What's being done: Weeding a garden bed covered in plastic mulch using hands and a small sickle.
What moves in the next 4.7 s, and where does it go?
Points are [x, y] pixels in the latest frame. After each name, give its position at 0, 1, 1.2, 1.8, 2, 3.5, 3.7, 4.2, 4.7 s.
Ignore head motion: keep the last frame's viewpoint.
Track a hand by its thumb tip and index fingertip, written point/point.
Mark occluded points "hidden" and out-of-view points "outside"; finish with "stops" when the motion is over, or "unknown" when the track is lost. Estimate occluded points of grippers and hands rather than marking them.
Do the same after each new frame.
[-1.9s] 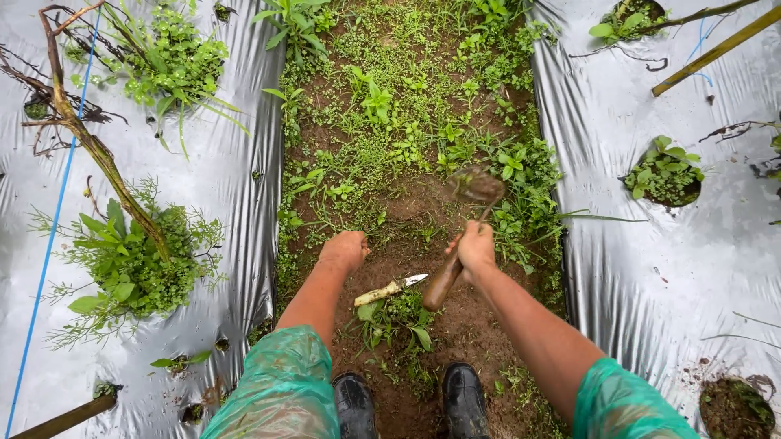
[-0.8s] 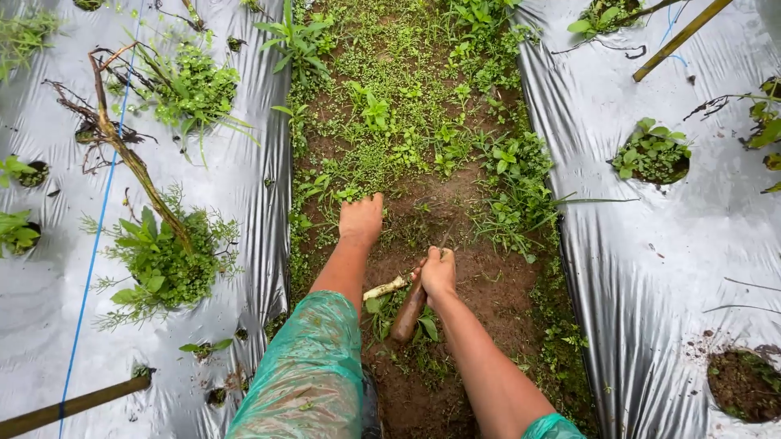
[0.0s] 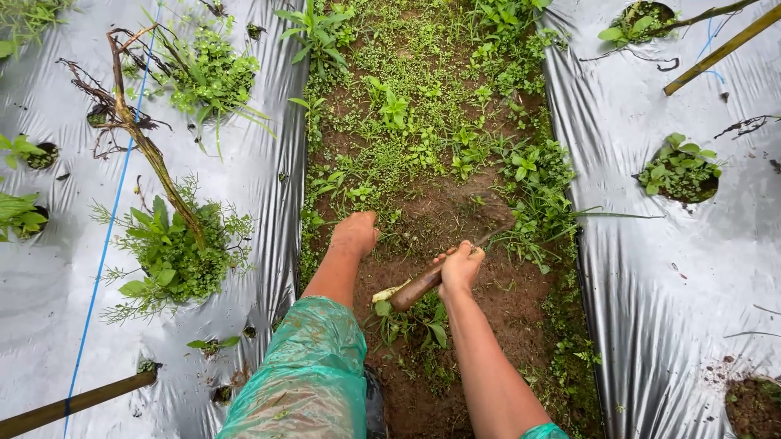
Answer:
small sickle with wooden handle: [458, 256] [418, 255] [433, 240] [431, 233] [409, 257] [417, 232] [444, 203] [423, 211] [411, 230]
left hand: [377, 232]/[372, 223] [369, 233]/[366, 221] [368, 233]/[364, 226] [350, 231]/[352, 234] [353, 226]/[354, 231] [359, 228]/[356, 226] [357, 227]/[354, 226] [357, 230]/[356, 228] [350, 229]/[351, 230]
right hand: [467, 244]/[464, 247] [419, 244]/[413, 249] [440, 226]/[433, 229] [434, 220]/[430, 224] [402, 242]/[401, 246] [413, 219]/[413, 219] [450, 191]/[452, 189] [423, 195]/[430, 191] [406, 213]/[411, 208]

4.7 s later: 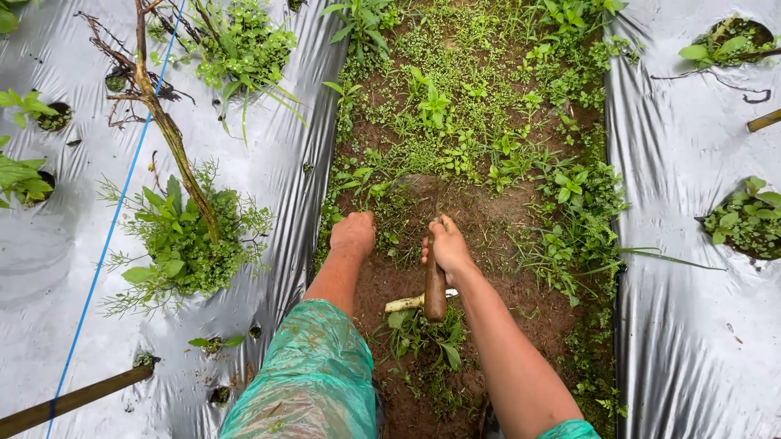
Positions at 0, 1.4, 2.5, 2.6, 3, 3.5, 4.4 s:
small sickle with wooden handle: [437, 244] [452, 232] [436, 269] [452, 265] [415, 285] [407, 287] [431, 242]
left hand: [370, 232]/[371, 231] [363, 233]/[363, 232] [374, 237]/[374, 237] [373, 237]/[371, 235] [358, 234]/[361, 234] [353, 230]/[359, 231] [338, 228]/[344, 230]
right hand: [434, 226]/[439, 220] [456, 218]/[461, 209] [441, 260]/[447, 252] [461, 254]/[467, 245] [420, 272]/[426, 262] [402, 270]/[403, 261] [433, 227]/[442, 219]

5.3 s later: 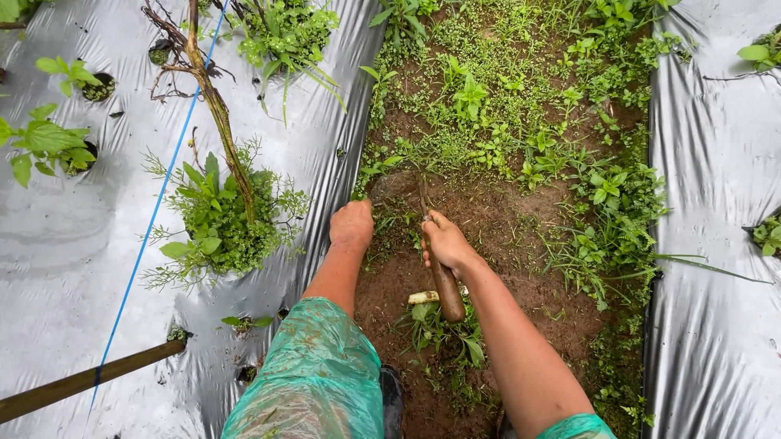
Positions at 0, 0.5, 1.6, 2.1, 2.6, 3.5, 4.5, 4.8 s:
small sickle with wooden handle: [433, 241] [431, 245] [435, 258] [471, 249] [456, 234] [470, 237] [493, 232] [509, 249]
left hand: [360, 216]/[365, 218] [350, 211]/[356, 212] [353, 216]/[358, 217] [362, 217]/[366, 219] [368, 220]/[373, 219] [380, 219]/[384, 220] [387, 223]/[392, 225] [388, 222]/[392, 226]
right hand: [426, 226]/[430, 218] [425, 231]/[425, 220] [425, 245]/[425, 239] [480, 252]/[469, 244] [453, 221]/[452, 217] [468, 236]/[466, 230] [490, 219]/[490, 216] [511, 249]/[508, 247]

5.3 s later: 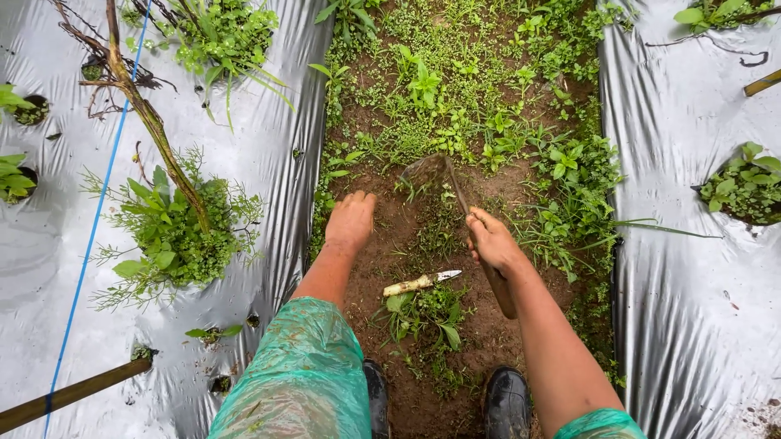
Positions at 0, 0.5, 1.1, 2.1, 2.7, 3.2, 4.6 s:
small sickle with wooden handle: [473, 228] [457, 246] [461, 243] [468, 235] [479, 231] [474, 232] [471, 224]
small knife with pale handle: [422, 282] [422, 282] [423, 281] [394, 189] [388, 225] [397, 193] [398, 229]
left hand: [368, 213]/[371, 204] [391, 221]/[390, 215] [404, 293]/[407, 278] [376, 195]/[378, 192] [378, 228]/[376, 222] [380, 198]/[384, 190] [389, 221]/[387, 208]
right hand: [472, 218]/[471, 213] [457, 238]/[453, 232] [460, 232]/[457, 227] [471, 234]/[457, 229] [484, 229]/[472, 224] [480, 230]/[467, 226] [465, 219]/[473, 204]

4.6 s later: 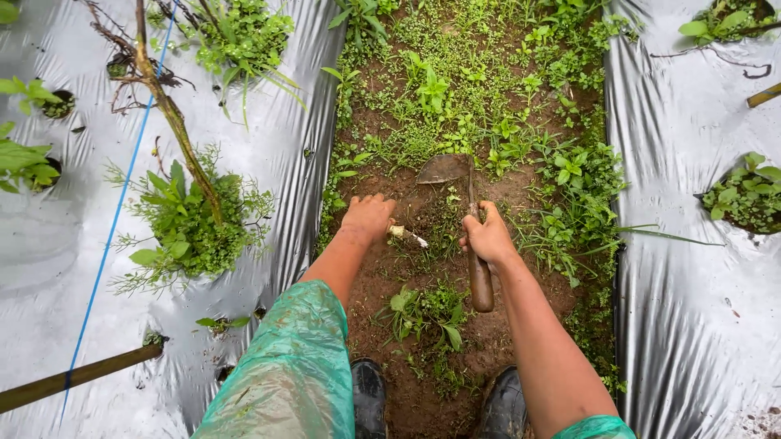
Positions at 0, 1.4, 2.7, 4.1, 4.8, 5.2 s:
small sickle with wooden handle: [473, 228] [463, 176] [459, 185] [481, 150] [459, 173] [467, 160]
left hand: [393, 223]/[391, 210] [391, 196]/[391, 183] [381, 206]/[381, 195] [376, 202]/[375, 200] stops
right hand: [468, 223]/[476, 209] [465, 165]/[464, 165] [453, 178]/[463, 168] [480, 142]/[495, 138] [453, 170]/[463, 161] [464, 153]/[472, 144]

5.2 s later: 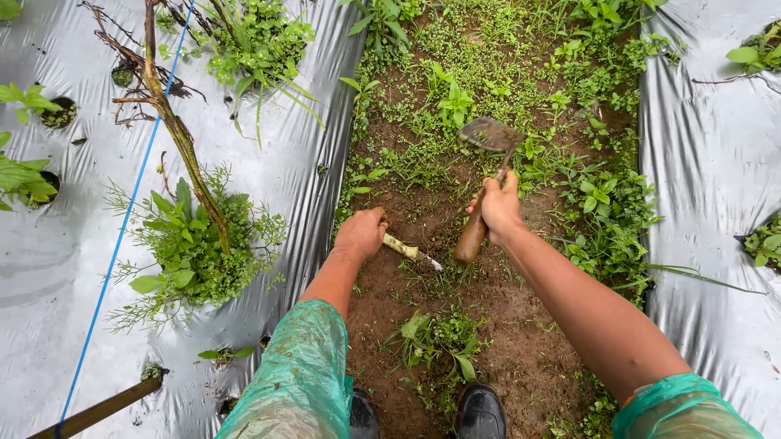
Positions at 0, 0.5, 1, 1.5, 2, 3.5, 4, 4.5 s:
small sickle with wooden handle: [489, 190] [483, 197] [467, 232] [465, 255] [461, 211] [446, 184] [424, 216] [432, 235]
left hand: [383, 227]/[382, 223] [383, 228]/[381, 224] [383, 227]/[381, 225] [390, 226]/[388, 219] [377, 226]/[374, 210] [366, 228]/[367, 217] [357, 214]/[357, 213] [345, 224]/[348, 231]
right hand: [488, 183]/[495, 172] [479, 192]/[489, 181] [460, 223]/[468, 206] [459, 248]/[464, 232] [456, 202]/[464, 192] [440, 177]/[450, 163] [417, 208]/[421, 192] [422, 229]/[425, 210]

